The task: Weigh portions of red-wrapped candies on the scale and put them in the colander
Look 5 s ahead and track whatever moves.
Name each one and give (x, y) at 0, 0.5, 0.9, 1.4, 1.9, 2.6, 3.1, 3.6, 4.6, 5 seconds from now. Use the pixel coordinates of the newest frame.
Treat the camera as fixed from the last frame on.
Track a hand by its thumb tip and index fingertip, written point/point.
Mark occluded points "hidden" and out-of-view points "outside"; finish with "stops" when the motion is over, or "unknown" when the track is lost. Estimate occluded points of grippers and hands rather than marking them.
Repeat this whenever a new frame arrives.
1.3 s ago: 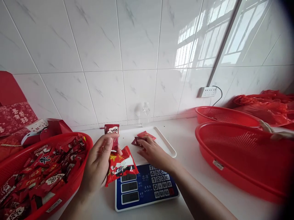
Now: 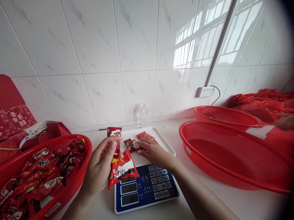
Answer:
red, gold and white snack packet: (122, 169) (120, 168) (121, 168) (127, 187) (129, 166) (155, 136) (158, 134) (166, 128) (159, 128) (133, 138)
dark red packet with white label: (114, 136) (112, 136) (113, 136) (132, 145) (146, 147) (163, 138) (167, 136) (175, 132) (168, 133) (142, 146)
left hand: (114, 141)/(119, 138) (113, 141)/(118, 137) (113, 141)/(118, 137) (132, 154)/(138, 152) (126, 148)/(124, 134) (85, 153)/(89, 147) unknown
right hand: (139, 151)/(135, 142) (142, 148)/(139, 141) (137, 155)/(133, 145) (142, 143)/(133, 139) (147, 135)/(142, 137) (161, 126)/(160, 129) (166, 123)/(163, 125) (175, 119)/(174, 122) (172, 121)/(168, 124) (145, 141)/(138, 135)

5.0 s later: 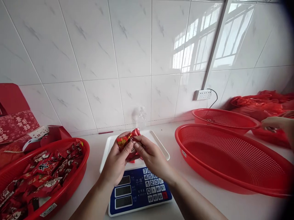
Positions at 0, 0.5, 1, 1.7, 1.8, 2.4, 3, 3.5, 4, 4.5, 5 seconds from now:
red, gold and white snack packet: (125, 141) (87, 134) (85, 136) (69, 139) (70, 139) (88, 138) (90, 138) (92, 139) stops
dark red packet with white label: (133, 149) (99, 138) (99, 139) (87, 143) (88, 143) (103, 143) (105, 142) (107, 143) (108, 144) stops
red packet with white pattern: (144, 152) (144, 152) (144, 152) (144, 152) (144, 152) (144, 141) (180, 142) stops
flat orange-red packet: (138, 141) (138, 141) (138, 141) (138, 141) (138, 141) (138, 141) (138, 141) (141, 141) (157, 144) (184, 149) (184, 149)
small dark red and white candy packet: (133, 146) (133, 146) (133, 146) (133, 146) (133, 146) (133, 146) (133, 146) (133, 146) (133, 146) (133, 145) (145, 146)
red plastic colander: (230, 158) (230, 158) (230, 158) (195, 144) stops
left hand: (132, 141)/(129, 132) (93, 133)/(91, 129) (95, 134)/(92, 127) (79, 135)/(76, 126) (80, 135)/(77, 126) (99, 135)/(98, 126) (101, 135)/(100, 127) (103, 136)/(101, 127) (105, 136)/(102, 128) stops
right hand: (136, 143)/(130, 138) (142, 149)/(139, 142) (161, 137)/(161, 129) (166, 143)/(164, 141) (159, 146)/(156, 139) (148, 141)/(148, 143) (139, 143)/(137, 139) (147, 145)/(145, 146) (168, 128)/(167, 123) (136, 154)/(135, 152) (169, 130)/(165, 127)

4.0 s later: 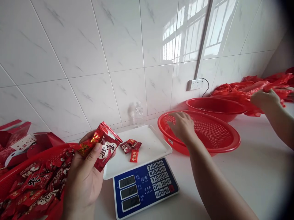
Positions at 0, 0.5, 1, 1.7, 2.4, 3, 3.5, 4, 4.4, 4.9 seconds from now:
red, gold and white snack packet: (90, 144) (89, 144) (89, 144) (92, 144) (92, 144) (91, 145) (94, 145) (101, 142) (117, 142) (123, 145)
dark red packet with white label: (107, 148) (108, 148) (109, 147) (109, 147) (110, 149) (109, 148) (112, 148) (116, 148) (126, 152) (131, 158)
small orange-red candy: (134, 156) (134, 156) (134, 156) (140, 157) (147, 149) hidden hidden hidden hidden hidden
small maroon candy packet: (125, 147) (125, 147) (125, 147) (125, 147) (125, 147) (125, 147) (128, 151) (140, 130) hidden hidden
flat orange-red packet: (162, 140) (192, 142) stops
small dark red and white candy packet: (134, 144) (133, 143) (153, 142) (181, 140) stops
left hand: (102, 139)/(97, 131) (102, 139)/(100, 130) (103, 139)/(100, 130) (104, 139)/(101, 131) (105, 139)/(101, 131) (104, 140)/(100, 130) (106, 140)/(103, 131) (111, 141)/(108, 131) (125, 145)/(121, 137) (131, 146)/(129, 140)
right hand: (167, 121)/(165, 116) (138, 152)/(136, 150) (168, 123)/(163, 120) (138, 153)/(133, 155) (144, 153)/(138, 143) (132, 155)/(125, 150) (134, 151)/(129, 149) (146, 130)/(145, 132) (169, 122)/(168, 119) (130, 140)/(136, 147)

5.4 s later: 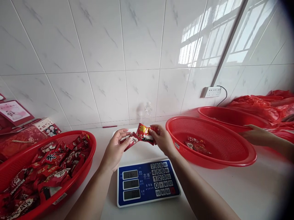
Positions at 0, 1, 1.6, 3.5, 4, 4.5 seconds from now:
red, gold and white snack packet: (146, 133) (143, 136) (142, 139) (146, 137) stops
dark red packet with white label: (131, 141) (137, 147) hidden (132, 148) stops
left hand: (132, 136)/(128, 130) (138, 151)/(141, 154) (136, 151)/(140, 146) (67, 140)/(68, 135) (75, 178)/(88, 156) (69, 167)/(75, 156)
right hand: (149, 129)/(149, 128) (146, 142)/(140, 137) (146, 151)/(138, 147) (144, 150)/(140, 138) (144, 151)/(139, 138) (144, 152)/(139, 139)

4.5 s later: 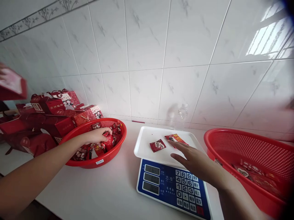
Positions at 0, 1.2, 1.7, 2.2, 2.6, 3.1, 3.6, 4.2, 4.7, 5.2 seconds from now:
large bright red and gold packet: hidden hidden hidden hidden hidden (107, 136) (156, 161) (144, 155) (138, 151) (137, 151)
long maroon candy packet: hidden hidden hidden hidden hidden (119, 116) (162, 131) (156, 131) (148, 126) (148, 125)
small red candy with round white label: hidden hidden hidden hidden hidden hidden hidden (173, 121) (169, 141) (169, 144)
maroon candy packet with white lettering: hidden hidden hidden hidden hidden hidden (174, 134) (177, 131) (177, 142) (170, 141)
right hand: (171, 153)/(167, 139) (177, 151)/(173, 137) (178, 151)/(173, 137) (178, 151)/(173, 137) (178, 152)/(173, 137) (173, 145)/(168, 135) (170, 137)/(167, 132) (180, 134)/(176, 133) (178, 141)/(177, 135) (171, 142)/(170, 141)

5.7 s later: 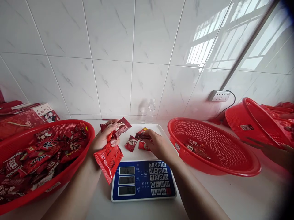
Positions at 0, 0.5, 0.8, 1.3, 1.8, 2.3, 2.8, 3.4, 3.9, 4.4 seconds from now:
large bright red and gold packet: (108, 161) (111, 163) (112, 163) (113, 164) (115, 167) (116, 159) (163, 133) (152, 154) (168, 142) (150, 159)
long maroon candy packet: (120, 126) (123, 128) (124, 129) (126, 130) (131, 134) (121, 126) (119, 123) (145, 135) (161, 124) (141, 140)
maroon candy packet with white lettering: (142, 136) (138, 140) (137, 139) (139, 139) (139, 141) (139, 141) (139, 141) (139, 141) (139, 141) hidden
small orange-red candy: (109, 137) (113, 139) (114, 139) (115, 141) (114, 139) (113, 137) (112, 135) (130, 149) (134, 152) hidden
left hand: (118, 123)/(118, 121) (122, 125)/(122, 123) (123, 126)/(123, 123) (124, 127)/(124, 125) (130, 130)/(129, 128) (121, 123)/(117, 124) (117, 123)/(112, 122) (137, 133)/(135, 132) (136, 135)/(135, 129) (146, 144)/(149, 135)
right hand: (146, 139)/(143, 136) (140, 143)/(134, 140) (132, 152)/(130, 154) (144, 145)/(138, 142) (145, 135)/(140, 140) (122, 174)/(117, 155) (169, 133)/(162, 126) (147, 131)/(144, 135) (167, 120)/(166, 127) (142, 137)/(139, 141)

